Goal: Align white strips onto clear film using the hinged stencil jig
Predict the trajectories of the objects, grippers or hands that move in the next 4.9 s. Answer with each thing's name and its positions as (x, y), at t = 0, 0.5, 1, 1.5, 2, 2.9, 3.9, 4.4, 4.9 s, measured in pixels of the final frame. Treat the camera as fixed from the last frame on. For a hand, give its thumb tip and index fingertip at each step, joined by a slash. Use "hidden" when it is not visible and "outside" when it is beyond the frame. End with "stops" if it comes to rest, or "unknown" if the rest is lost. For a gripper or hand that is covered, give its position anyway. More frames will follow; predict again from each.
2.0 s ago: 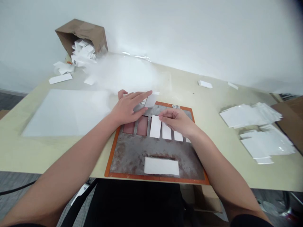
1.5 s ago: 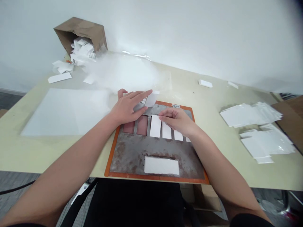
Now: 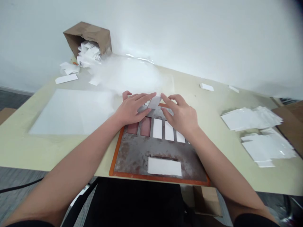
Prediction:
white strip: (155, 102) (155, 109) (146, 125) stops
white strip: hidden hidden hidden hidden hidden (154, 102) (140, 124) (133, 124) (132, 125)
left hand: (150, 109)/(156, 94) (144, 109)/(155, 95) (138, 109)/(155, 95) (138, 109)/(155, 95) (139, 109)/(155, 95) (138, 109)/(155, 95) (136, 106)/(154, 95) (140, 102)/(155, 96) (140, 101)/(155, 96)
right hand: (166, 108)/(162, 96) (161, 107)/(162, 109) (150, 117)/(151, 117) (150, 117)/(151, 117) (149, 117)/(150, 118) (166, 105)/(162, 98) (147, 116)/(150, 115) (138, 116)/(142, 116) (137, 116)/(140, 116)

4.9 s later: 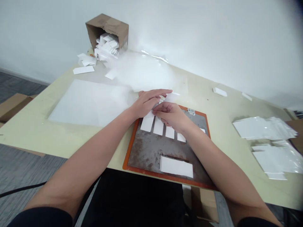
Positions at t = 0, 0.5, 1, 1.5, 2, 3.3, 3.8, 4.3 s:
hinged metal stencil plate: (171, 146) (171, 146) (171, 146) (171, 146) (171, 146) (185, 135) hidden hidden
white strip: (172, 98) (172, 98) (172, 98) (185, 97) (212, 108) stops
left hand: (157, 98)/(172, 94) (157, 98)/(171, 93) (158, 98)/(172, 94) (160, 102)/(170, 82) (157, 101)/(160, 98) (124, 114)/(132, 108) (126, 91)/(129, 88) (115, 45)/(115, 38)
right hand: (152, 113)/(155, 113) (153, 112)/(154, 113) (164, 109)/(162, 108) (194, 97)/(193, 97) (232, 123)/(234, 119) (208, 169)/(204, 158) unknown

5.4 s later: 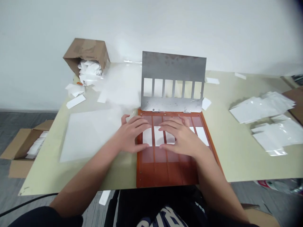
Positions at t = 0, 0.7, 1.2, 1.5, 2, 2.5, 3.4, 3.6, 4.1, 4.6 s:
left hand: (149, 145)/(151, 129) (150, 145)/(152, 130) (150, 145)/(152, 130) (150, 144)/(153, 130) (151, 144)/(153, 129) (151, 144)/(153, 129) (148, 142)/(150, 131) (147, 140)/(148, 133) (147, 139)/(146, 135) (149, 138)/(145, 136)
right hand: (160, 145)/(159, 133) (160, 144)/(161, 136) (160, 145)/(161, 136) (160, 145)/(161, 136) (160, 144)/(161, 136) (160, 144)/(161, 136) (160, 145)/(161, 136) (160, 144)/(161, 136) (152, 156)/(155, 139) (152, 149)/(150, 145)

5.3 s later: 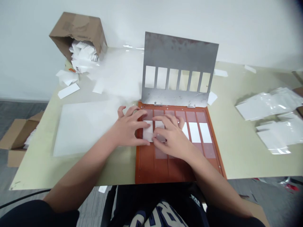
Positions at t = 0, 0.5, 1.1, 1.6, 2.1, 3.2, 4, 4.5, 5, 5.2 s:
left hand: (151, 145)/(146, 129) (150, 141)/(147, 130) (149, 138)/(146, 130) (148, 133)/(147, 130) (148, 135)/(145, 112) (148, 136)/(143, 126) (149, 133)/(142, 133) (149, 134)/(144, 134) (152, 142)/(147, 124) (154, 143)/(148, 125)
right hand: (155, 136)/(156, 139) (154, 131)/(154, 134) (155, 129)/(156, 133) (153, 129)/(150, 122) (153, 129)/(151, 120) (152, 127)/(153, 133) (155, 129)/(152, 134) (158, 130)/(155, 126) (158, 127)/(155, 122) (156, 126)/(155, 120)

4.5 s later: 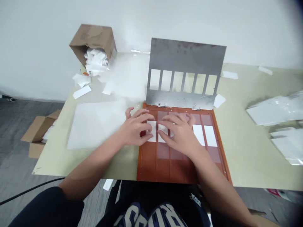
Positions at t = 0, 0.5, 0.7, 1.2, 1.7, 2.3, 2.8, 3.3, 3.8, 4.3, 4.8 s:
white strip: (151, 131) (150, 131) (151, 132) (169, 121) (242, 123) (248, 114) (243, 116) (241, 115) (239, 114) (239, 117) (241, 118)
clear film piece: (151, 131) (151, 131) (152, 132) (171, 122) (243, 123) (248, 114) (243, 116) (241, 115) (239, 114) (239, 117) (241, 118)
left hand: (152, 134)/(147, 134) (154, 141)/(150, 124) (156, 142)/(151, 125) (180, 130)/(171, 121) (193, 123)/(190, 110) (180, 114)/(180, 113) (184, 117)/(189, 116) (188, 123)/(195, 119) (189, 124)/(195, 121) (188, 123)/(194, 117) (188, 124)/(195, 117)
right hand: (160, 130)/(158, 127) (161, 127)/(158, 122) (159, 126)/(158, 120) (171, 131)/(172, 130) (258, 124)/(247, 123) (254, 120)/(255, 121) (247, 121)/(250, 120) (242, 120)/(248, 116) (241, 120)/(244, 117) (242, 121)/(246, 116) (243, 122)/(245, 117)

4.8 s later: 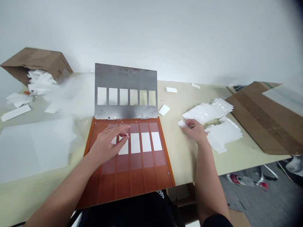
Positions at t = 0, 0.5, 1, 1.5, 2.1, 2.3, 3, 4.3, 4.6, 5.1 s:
white strip: (182, 124) (184, 122) (189, 121) (186, 119) (186, 119) (186, 119) (188, 121) hidden hidden hidden
clear film piece: (182, 124) (184, 122) (189, 121) (186, 119) (186, 119) (186, 119) (188, 121) hidden hidden hidden
left hand: (125, 136)/(130, 129) (125, 136)/(130, 129) (125, 137)/(130, 130) (126, 137)/(131, 131) (126, 137)/(131, 131) (126, 137)/(131, 132) (115, 130)/(117, 122) (103, 185)/(105, 173) (109, 176)/(108, 158) (110, 170)/(108, 152)
right hand: (183, 127)/(185, 123) (185, 125)/(189, 118) (191, 120)/(193, 115) (185, 122)/(191, 119) (185, 124)/(192, 125) (186, 123)/(193, 123) (180, 119)/(181, 120) (114, 151)/(117, 152) (113, 153)/(115, 151) (113, 149)/(116, 146)

